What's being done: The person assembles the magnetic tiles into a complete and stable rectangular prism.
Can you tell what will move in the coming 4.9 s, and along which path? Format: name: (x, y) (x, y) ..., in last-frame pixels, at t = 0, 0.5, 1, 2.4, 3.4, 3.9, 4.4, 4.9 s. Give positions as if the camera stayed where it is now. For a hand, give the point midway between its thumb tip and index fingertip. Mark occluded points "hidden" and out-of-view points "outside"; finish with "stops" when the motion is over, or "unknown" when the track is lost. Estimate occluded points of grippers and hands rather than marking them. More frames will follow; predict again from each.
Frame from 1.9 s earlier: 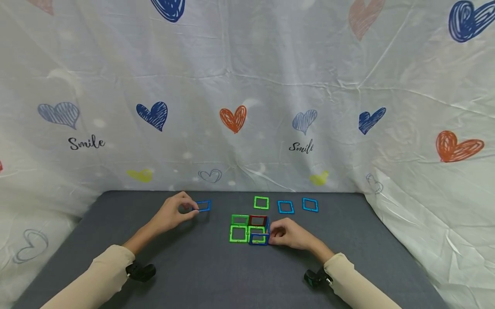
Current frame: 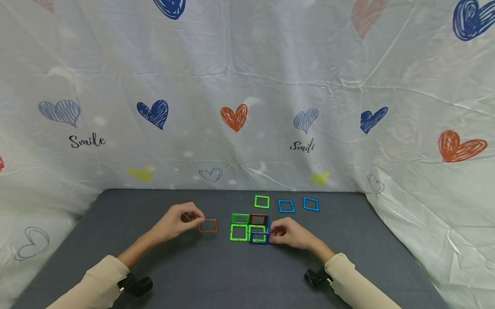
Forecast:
red and blue square magnetic tile: (208, 226) (219, 230) (230, 234) (238, 237) stops
left hand: (201, 222) (214, 227) (224, 230) (230, 236) (231, 238) (232, 237) (228, 237) (218, 225)

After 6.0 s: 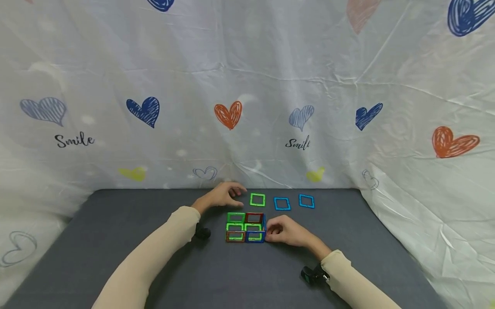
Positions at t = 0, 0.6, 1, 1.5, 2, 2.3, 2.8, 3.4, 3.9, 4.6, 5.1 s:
green square magnetic tile: (258, 199) (257, 200) (258, 202) (251, 195) (224, 195) (210, 197) (198, 205) (200, 206) (204, 215) (205, 220) (214, 225)
left hand: (243, 200) (254, 207) (254, 208) (244, 201) (218, 201) (204, 205) (192, 212) (194, 212) (195, 213) (199, 219) (210, 224)

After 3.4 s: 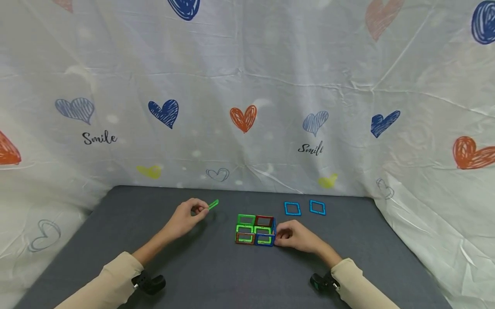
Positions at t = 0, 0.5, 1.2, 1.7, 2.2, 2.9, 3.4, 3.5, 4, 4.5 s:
green square magnetic tile: (212, 205) (216, 215) (217, 219) (225, 224) (229, 226) (232, 227) stops
left hand: (206, 211) (208, 213) (211, 219) (221, 224) (226, 225) (231, 226) (234, 228) stops

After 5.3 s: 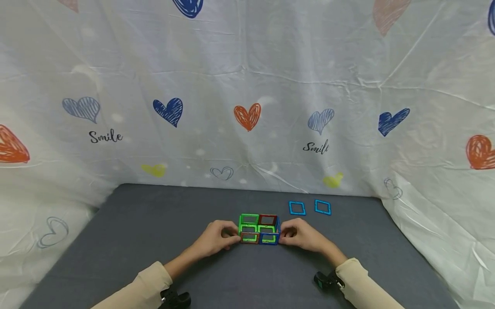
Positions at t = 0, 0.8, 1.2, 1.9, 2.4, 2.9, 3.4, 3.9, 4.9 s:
light blue square magnetic tile: (297, 208) (297, 208) (297, 208) (297, 208) (297, 209) (298, 211) (297, 209) (292, 208) (284, 212)
right hand: (276, 241) (280, 237) (295, 222) (295, 214) (296, 215) (297, 217) (296, 216) (292, 214) (283, 219)

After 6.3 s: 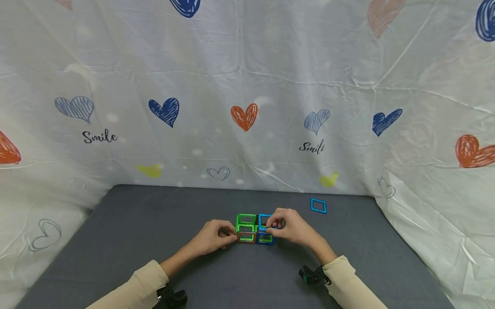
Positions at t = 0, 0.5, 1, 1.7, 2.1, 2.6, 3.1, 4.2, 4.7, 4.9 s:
right hand: (265, 231) (270, 225) (287, 221) (308, 221) (317, 218) (324, 213) (317, 210) (321, 213) stops

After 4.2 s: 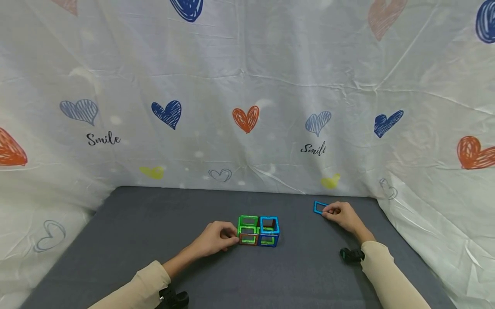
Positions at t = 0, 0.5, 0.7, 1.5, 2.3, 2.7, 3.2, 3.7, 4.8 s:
light blue square magnetic tile: (322, 209) (323, 211) (321, 210) (301, 208) (279, 214) (260, 218) (250, 221) stops
left hand: (238, 240) (238, 240) (237, 240) (237, 240) (237, 240) (237, 240) (237, 240) (238, 240) (237, 221)
right hand: (322, 215) (323, 217) (321, 217) (302, 217) (279, 223) (260, 227) (249, 231) (247, 233) (276, 224)

